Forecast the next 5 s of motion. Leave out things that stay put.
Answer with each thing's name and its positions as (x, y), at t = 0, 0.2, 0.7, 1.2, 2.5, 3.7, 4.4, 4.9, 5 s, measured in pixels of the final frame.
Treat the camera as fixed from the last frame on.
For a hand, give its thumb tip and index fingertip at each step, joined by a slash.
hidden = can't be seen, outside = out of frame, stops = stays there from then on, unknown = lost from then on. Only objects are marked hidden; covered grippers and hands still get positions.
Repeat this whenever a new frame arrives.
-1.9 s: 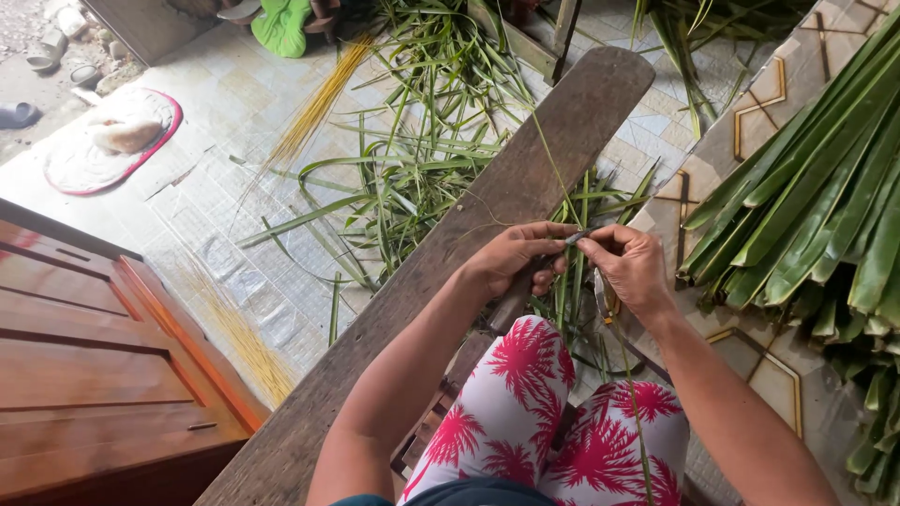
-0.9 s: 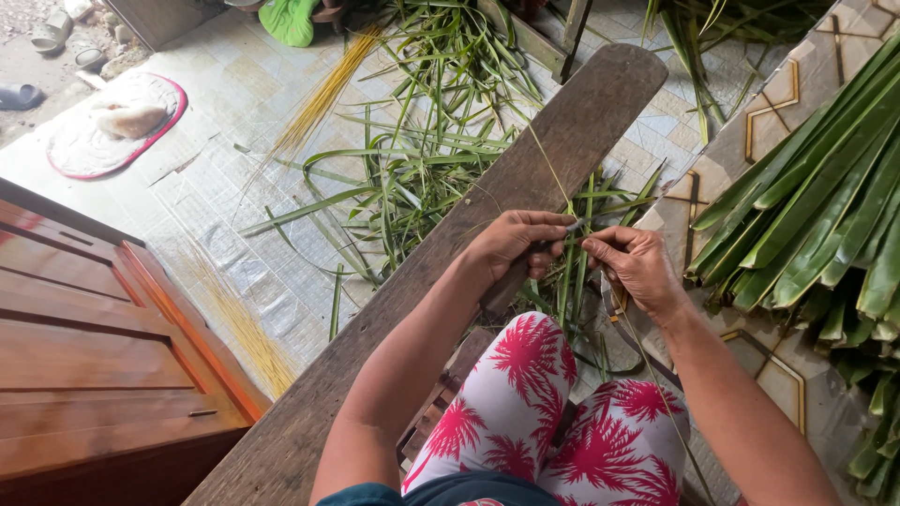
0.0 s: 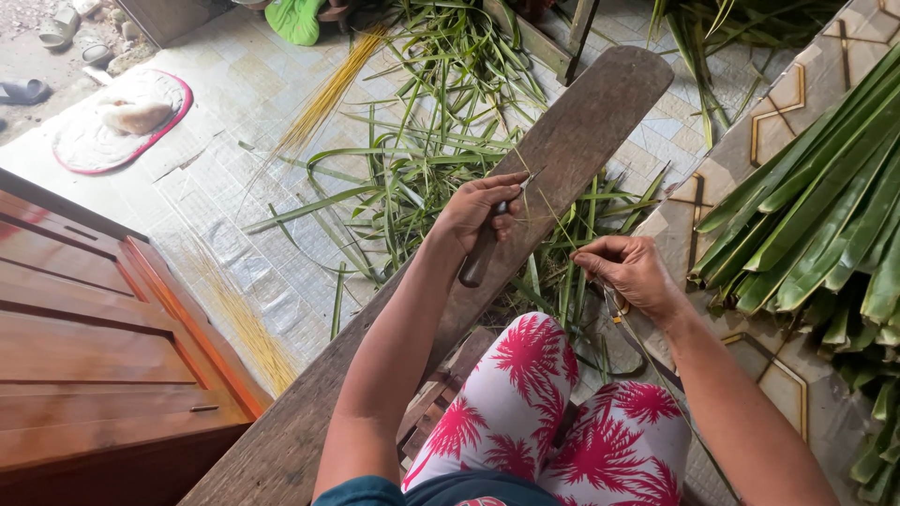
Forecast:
knife with wooden handle: (496, 222) (491, 218) (461, 206) (550, 257) (490, 216) (485, 231) (491, 221) (425, 186) (460, 206)
left hand: (514, 187)/(522, 174) (502, 178)/(506, 163) (470, 160)/(474, 146) (568, 238)/(577, 228) (503, 189)/(511, 180) (508, 192)/(517, 179) (509, 188)/(516, 176) (423, 142)/(425, 132) (466, 159)/(471, 148)
right hand: (573, 258)/(575, 254) (572, 266)/(572, 263) (587, 245)/(591, 240) (582, 250)/(589, 241) (568, 266)/(572, 258) (580, 252)/(584, 246) (572, 260)/(575, 253) (568, 265)/(569, 264) (574, 256)/(577, 256)

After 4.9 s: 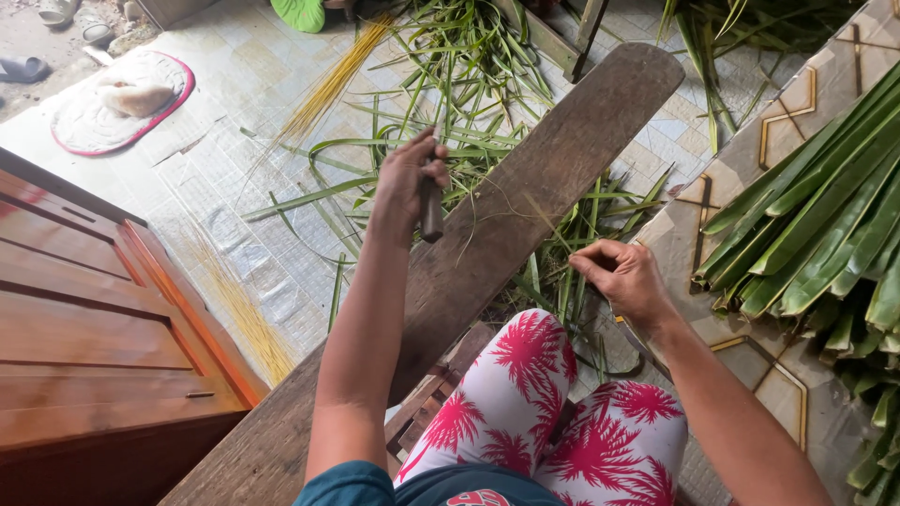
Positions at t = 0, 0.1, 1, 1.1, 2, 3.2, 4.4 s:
knife with wooden handle: (429, 180) (465, 202) (494, 217) (486, 209) (552, 255) (546, 251) (444, 174)
thin palm leaf midrib: (572, 256) (581, 250) (579, 253) (578, 255) (596, 245) (598, 240) (582, 256)
left hand: (429, 136)/(431, 126) (472, 155)/(477, 144) (513, 182)/(522, 171) (506, 173)/(514, 164) (574, 236)/(584, 228) (573, 228)/(587, 217) (444, 125)/(450, 109)
right hand: (571, 265)/(573, 264) (578, 257)/(580, 257) (574, 258)/(578, 256) (574, 259)/(578, 257) (595, 237)/(595, 245) (599, 235)/(595, 241) (590, 258)/(584, 266)

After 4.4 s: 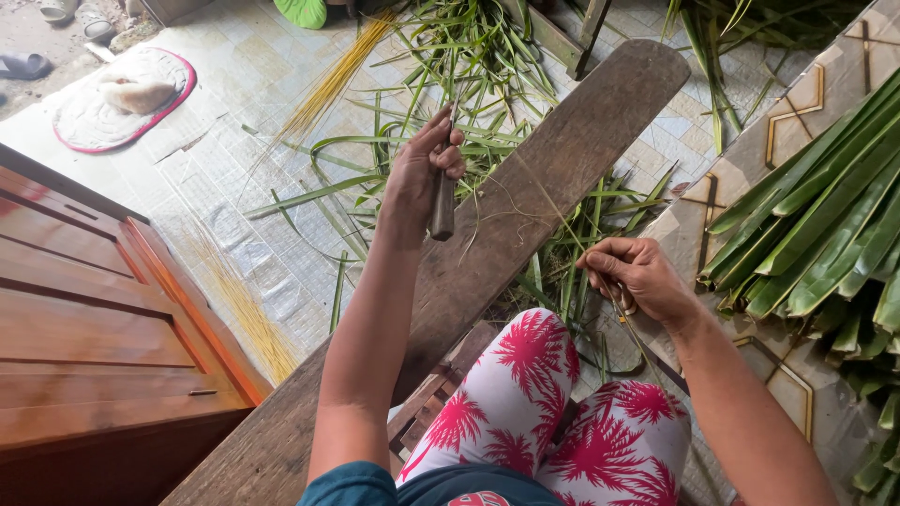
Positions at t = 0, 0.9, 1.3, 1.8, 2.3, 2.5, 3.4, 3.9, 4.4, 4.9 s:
knife with wooden handle: (446, 171) (526, 233) (457, 168) (546, 251) (529, 233) (551, 252) (551, 251) (504, 216) (448, 172) (561, 254)
thin palm leaf midrib: (585, 254) (592, 249) (580, 265) (598, 243) (592, 241) (595, 240) (594, 243) (583, 252) (579, 257) (600, 238)
left hand: (446, 121)/(452, 105) (555, 200)/(565, 194) (451, 112)/(458, 102) (576, 219)/(582, 214) (558, 195)/(564, 185) (577, 227)/(585, 221) (578, 230)/(583, 227) (525, 179)/(531, 171) (437, 124)/(441, 111) (584, 233)/(592, 223)
right hand: (593, 257)/(587, 264) (600, 250)/(594, 255) (585, 272)/(584, 276) (599, 242)/(598, 242) (596, 245)/(594, 242) (594, 240)/(596, 237) (592, 243)/(597, 245) (581, 258)/(584, 252) (576, 264)/(581, 257) (593, 240)/(602, 238)

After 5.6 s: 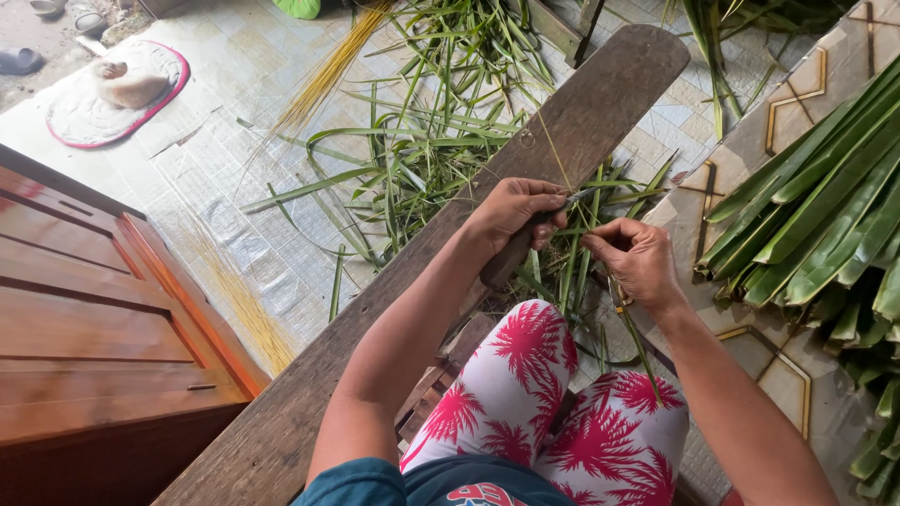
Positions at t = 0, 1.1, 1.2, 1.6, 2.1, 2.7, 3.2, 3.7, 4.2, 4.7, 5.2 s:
knife with wooden handle: (530, 228) (435, 169) (457, 184) (553, 240) (517, 211) (444, 164) (552, 239) (488, 191) (548, 241) (525, 225) (451, 178)
thin palm leaf midrib: (588, 236) (579, 244) (585, 237) (594, 225) (584, 237) (575, 245) (594, 228) (578, 244) (597, 228) (591, 235) (577, 252)
left hand: (559, 199)/(565, 193) (440, 121)/(444, 111) (464, 132)/(470, 121) (575, 219)/(587, 211) (537, 178)/(547, 170) (445, 114)/(452, 98) (575, 215)/(584, 205) (504, 151)/(511, 140) (574, 219)/(585, 210) (553, 196)/(562, 189) (455, 130)/(459, 118)
right hand: (581, 240)/(590, 235) (575, 250)/(579, 248) (583, 239)/(587, 239) (592, 226)/(599, 226) (582, 242)/(588, 238) (575, 250)/(580, 249) (595, 227)/(597, 229) (577, 249)/(580, 246) (596, 226)/(596, 228) (587, 239)/(588, 240) (576, 257)/(576, 258)

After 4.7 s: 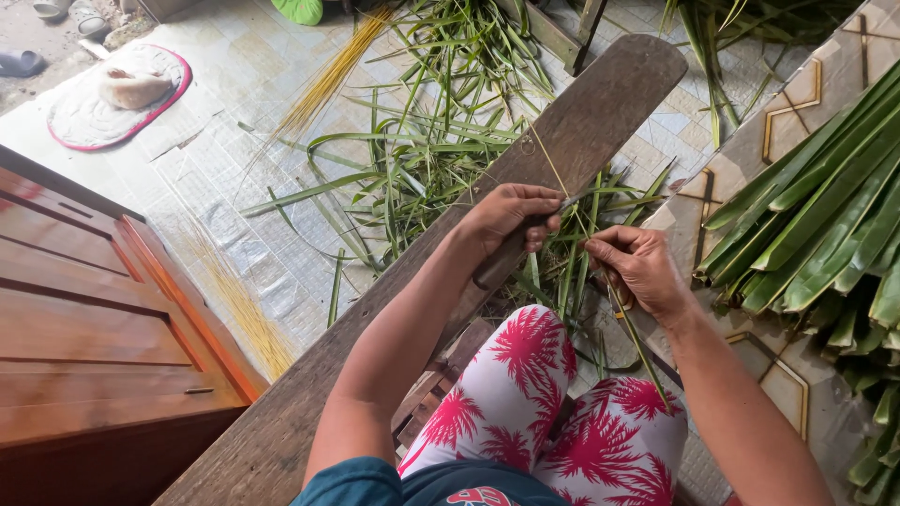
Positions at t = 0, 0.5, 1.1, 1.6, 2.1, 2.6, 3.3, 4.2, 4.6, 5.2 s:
knife with wooden handle: (526, 231) (452, 183) (551, 247) (537, 238) (467, 182) (555, 246) (482, 194) (491, 196) (556, 246) (556, 230)
thin palm leaf midrib: (591, 242) (577, 258) (602, 233) (600, 238) (582, 248) (606, 226) (584, 241) (576, 226) (593, 201) (618, 136)
left hand: (554, 202)/(563, 196) (457, 136)/(461, 125) (577, 222)/(589, 212) (569, 208)/(576, 204) (471, 135)/(478, 126) (582, 222)/(594, 212) (493, 147)/(500, 136) (497, 156)/(502, 148) (579, 213)/(589, 202) (578, 203)/(589, 195)
right hand: (587, 245)/(588, 247) (576, 263)/(576, 265) (607, 229)/(601, 231) (603, 235)/(598, 240) (591, 251)/(586, 256) (614, 224)/(605, 232) (594, 246)/(591, 257) (595, 246)/(585, 244) (611, 222)/(600, 223) (638, 201)/(624, 207)

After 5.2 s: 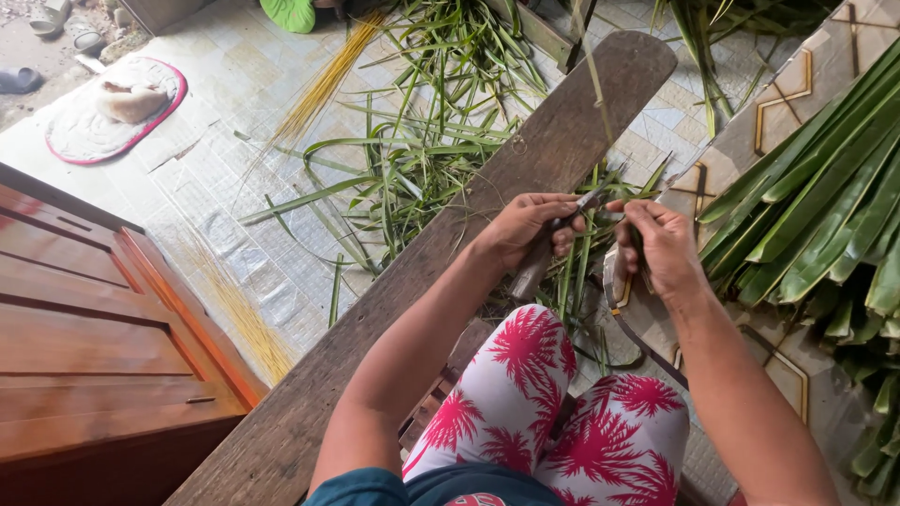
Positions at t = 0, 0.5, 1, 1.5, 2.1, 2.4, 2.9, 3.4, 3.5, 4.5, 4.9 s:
knife with wooden handle: (551, 232) (481, 168) (489, 156) (541, 217) (549, 228) (574, 234) (573, 234) (586, 237) (585, 236) (522, 195) (507, 180)
thin palm leaf midrib: (609, 138) (616, 134) (617, 141) (616, 140) (607, 143) (590, 166) (586, 162) (591, 166) (592, 165) (582, 190) (582, 198)
left hand: (572, 205)/(583, 197) (483, 132)/(484, 134) (503, 119)/(496, 112) (556, 186)/(565, 184) (567, 204)/(581, 189) (587, 210)/(602, 197) (589, 203)/(599, 189) (601, 212)/(605, 196) (600, 211)/(605, 197) (537, 161)/(540, 151) (514, 144)/(516, 135)
right hand: (632, 201)/(618, 207) (635, 198)/(620, 203) (635, 201)/(619, 204) (637, 201)/(620, 205) (633, 210)/(621, 218) (615, 223)/(609, 218) (619, 215)/(611, 214) (620, 216)/(614, 221) (618, 214)/(613, 219) (610, 221)/(601, 229) (615, 232)/(601, 238)

